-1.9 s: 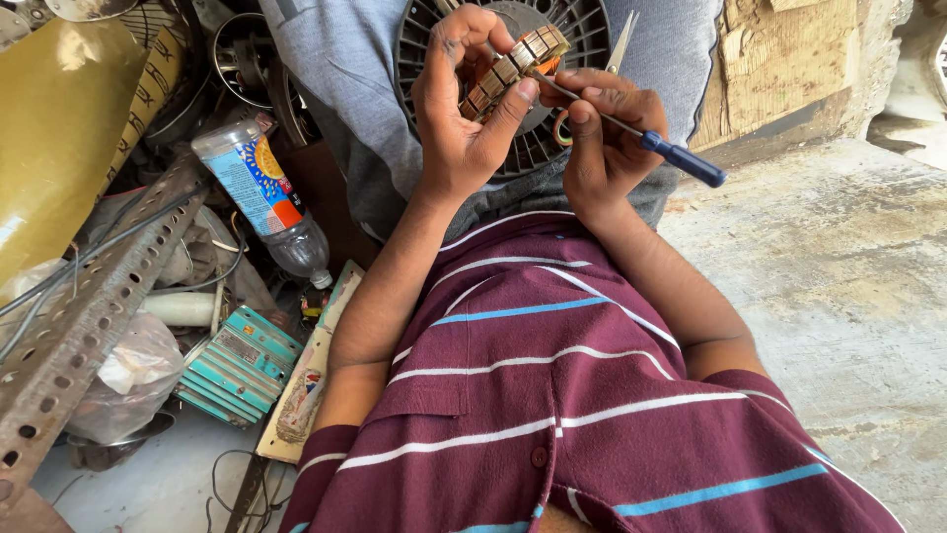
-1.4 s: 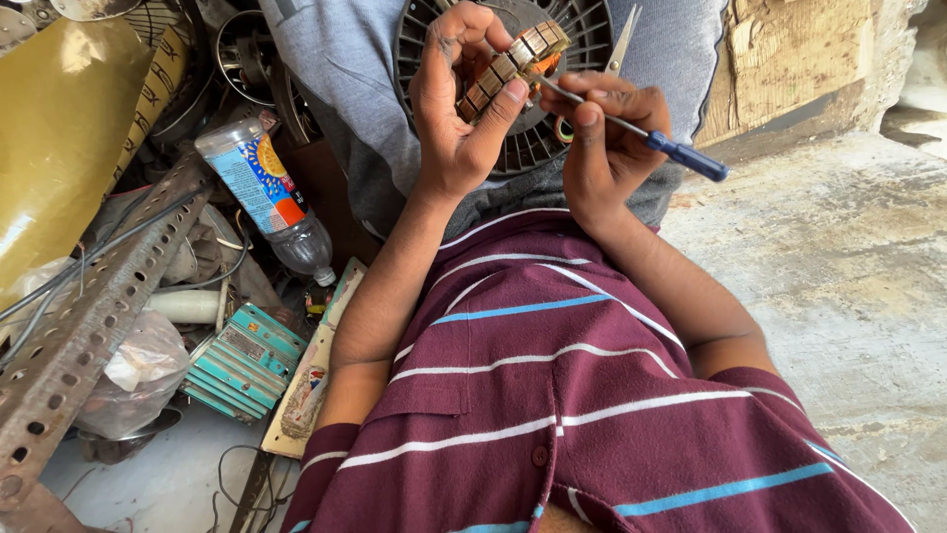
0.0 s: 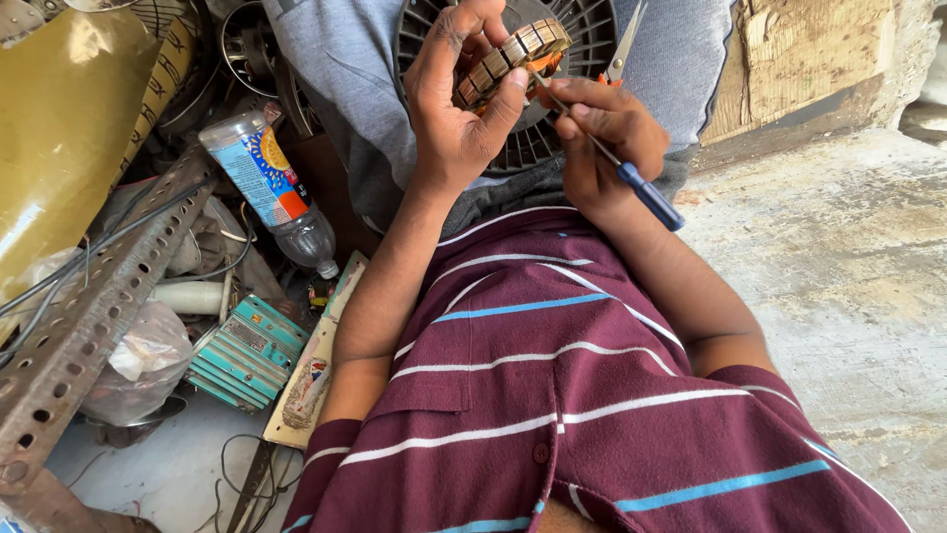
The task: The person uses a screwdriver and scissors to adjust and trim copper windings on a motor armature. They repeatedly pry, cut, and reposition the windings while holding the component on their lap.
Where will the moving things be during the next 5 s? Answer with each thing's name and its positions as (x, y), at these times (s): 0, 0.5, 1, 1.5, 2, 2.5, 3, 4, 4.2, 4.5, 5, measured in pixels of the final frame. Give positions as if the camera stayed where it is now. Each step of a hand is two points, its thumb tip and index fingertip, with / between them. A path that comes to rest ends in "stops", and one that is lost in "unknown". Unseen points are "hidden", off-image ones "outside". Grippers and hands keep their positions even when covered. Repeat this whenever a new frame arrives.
blue-handled screwdriver: (614, 160) (585, 174) (600, 168) (631, 129) (655, 78) (617, 150) (572, 171) (661, 49) (651, 46) (634, 43) (646, 60)
left hand: (520, 65)/(505, 6) (527, 68)/(513, 15) (531, 72)/(516, 21) (528, 71)/(509, 22) (523, 65)/(493, 16) (525, 65)/(480, 15) (530, 69)/(483, 19) (529, 68)/(489, 17) (529, 67)/(487, 14) stops
right hand: (564, 115)/(583, 115) (558, 104)/(567, 113) (549, 106)/(568, 117) (568, 81)/(591, 90) (592, 58)/(609, 68) (561, 99)/(587, 105) (536, 90)/(551, 104) (598, 36)/(609, 45) (598, 29)/(604, 46) (592, 27)/(599, 52) (601, 40)/(604, 62)

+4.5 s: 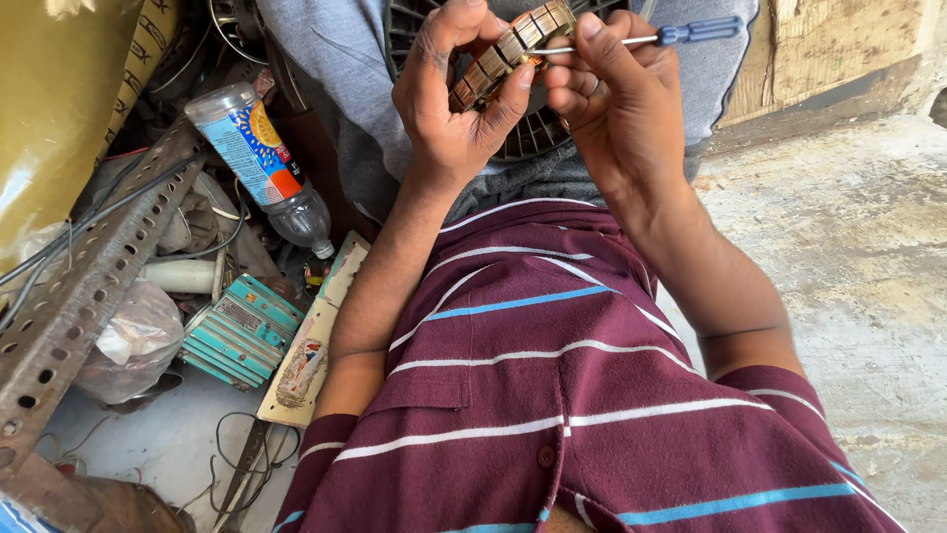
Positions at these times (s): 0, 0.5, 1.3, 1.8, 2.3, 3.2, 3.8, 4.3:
blue-handled screwdriver: (639, 40) (651, 60) (621, 148) (658, 48) (650, 148) (614, 180) (585, 184) (595, 178)
left hand: (528, 64)/outside (531, 66)/(482, 3) (522, 64)/(475, 11) (521, 69)/(482, 8) (516, 68)/(479, 16) (514, 72)/(474, 24) (518, 69)/(481, 26) (517, 67)/(478, 19)
right hand: (595, 21)/(601, 48) (603, 36)/(606, 60) (546, 92)/(585, 101) (590, 25)/(605, 55) (586, 98)/(614, 99) (558, 115)/(593, 119) (538, 105)/(561, 114) (536, 113)/(566, 125)

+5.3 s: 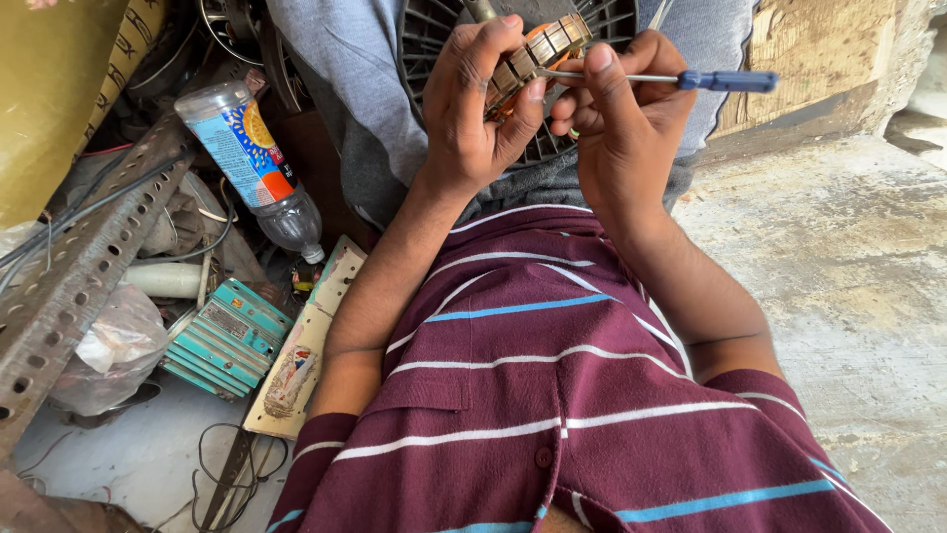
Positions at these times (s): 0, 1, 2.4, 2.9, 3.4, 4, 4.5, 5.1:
blue-handled screwdriver: (663, 78) (595, 194) (608, 180) (588, 187) (582, 185) (676, 98) (614, 174) (601, 182)
left hand: (539, 77)/(510, 21) (537, 74)/(518, 43) (537, 66)/(515, 56) (538, 64)/(521, 63) (541, 63)/(519, 58) (540, 68)/(517, 25) stops
right hand: (606, 59)/(618, 79) (549, 103)/(573, 125) (547, 111)/(572, 121) (541, 109)/(563, 124) (545, 103)/(562, 116) (597, 57)/(621, 77) (551, 103)/(585, 123) (549, 102)/(574, 121)

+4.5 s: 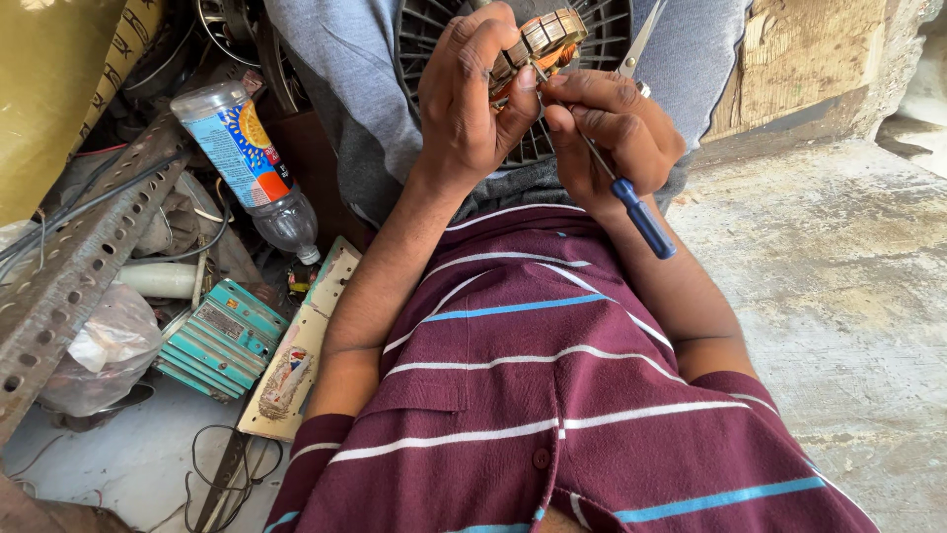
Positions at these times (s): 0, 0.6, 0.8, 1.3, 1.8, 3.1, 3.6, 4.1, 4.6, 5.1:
motor armature with copper windings: (536, 52) (535, 54) (539, 55) (540, 53) (537, 59) (529, 54) (516, 72) (508, 62) (503, 47) (506, 52)
blue-handled screwdriver: (610, 170) (591, 181) (586, 182) (586, 187) (556, 199) (663, 93) (734, 45) outside outside outside
left hand: (530, 61)/(508, 25) (533, 62)/(513, 30) (534, 65)/(516, 32) (536, 64)/(521, 33) (539, 67)/(530, 40) (527, 74)/(523, 46) (558, 106)/(513, 53) (519, 87)/(514, 89) (513, 71)/(515, 72) (517, 77)/(518, 74)
right hand: (548, 100)/(581, 120) (546, 99)/(570, 118) (558, 97)/(574, 111) (548, 101)/(568, 116) (540, 110)/(563, 123) (629, 73)/(639, 85) (726, 63)/(715, 63) (633, 18)/(632, 32) (571, 41)/(578, 55) (558, 75)/(565, 59)

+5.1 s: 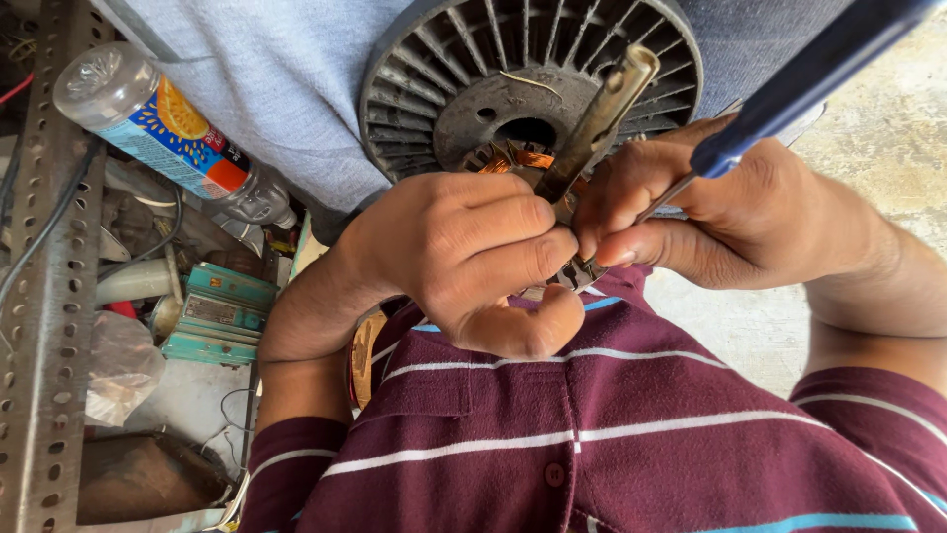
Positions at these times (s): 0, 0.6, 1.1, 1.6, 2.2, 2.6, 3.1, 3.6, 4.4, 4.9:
motor armature with copper windings: (539, 219) (543, 217) (536, 213) (541, 228) (560, 231) (565, 280) (563, 325) (554, 321) (555, 294) (557, 291)
blue-handled screwdriver: (695, 173) (721, 161) (662, 179) (569, 149) (872, 68) (679, 117) (604, 130) stops
orange-handled scissors: (716, 117) (716, 117) (716, 117) (716, 117) (716, 117) (716, 117) (683, 172) (675, 177) (593, 277) (592, 266)
left hand: (557, 272)/(561, 302) (551, 272)/(554, 296) (551, 267)/(543, 290) (553, 240)/(542, 262) (585, 274)/(570, 255) (616, 314)/(552, 284) (628, 329)/(554, 316) (560, 328)/(540, 305) (562, 302)/(540, 277) (567, 300)/(541, 271)
right hand: (617, 264)/(629, 230) (632, 257)/(636, 222) (608, 271)/(600, 242) (554, 255)/(559, 216) (696, 149)/(710, 179) (661, 175)/(738, 196) (629, 237)/(660, 234) (644, 242)/(703, 207) (632, 377)/(590, 315) (618, 358)/(590, 309)

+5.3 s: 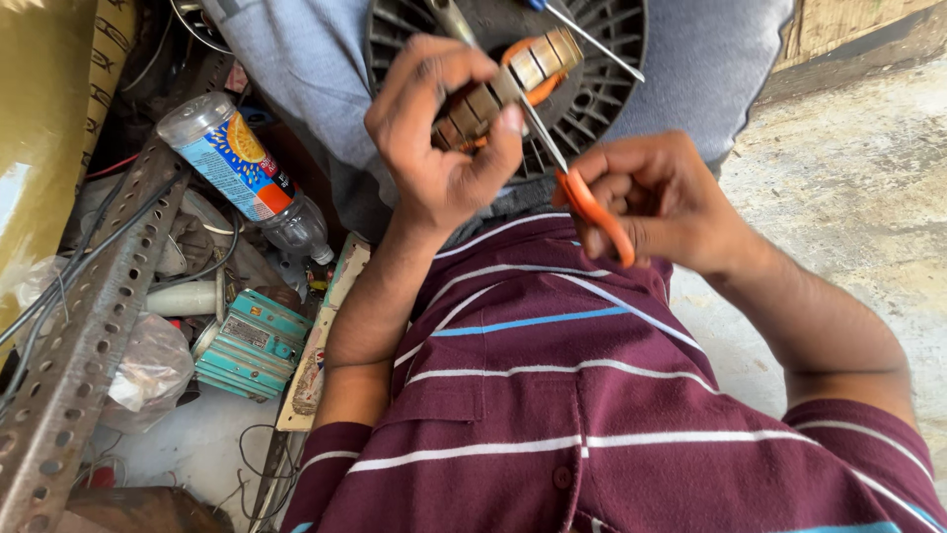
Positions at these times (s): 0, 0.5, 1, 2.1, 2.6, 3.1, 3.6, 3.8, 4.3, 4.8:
motor armature with copper windings: (507, 92) (506, 110) (495, 111) (484, 109) (477, 102) (475, 98) (474, 95) (468, 100) (462, 98) (440, 112)
orange-handled scissors: (567, 173) (582, 241) (580, 261) (567, 234) (582, 257) (585, 245) (582, 238) (582, 237) (589, 238) (580, 234)
left hand: (512, 109)/(487, 73) (509, 145)/(491, 112) (480, 164)/(482, 130) (483, 169)/(478, 104) (471, 162)/(469, 101) (470, 145)/(466, 98) (469, 148)/(463, 89) (467, 157)/(459, 89) (450, 167)/(457, 91) (448, 95)/(425, 122)
right hand: (588, 241)/(565, 192) (582, 264)/(564, 217) (552, 255)/(549, 231) (522, 240)/(527, 213) (537, 254)/(550, 224) (551, 261)/(546, 219) (538, 249)/(546, 216) (537, 250)/(544, 216) (534, 260)/(544, 217) (529, 273)/(537, 222)

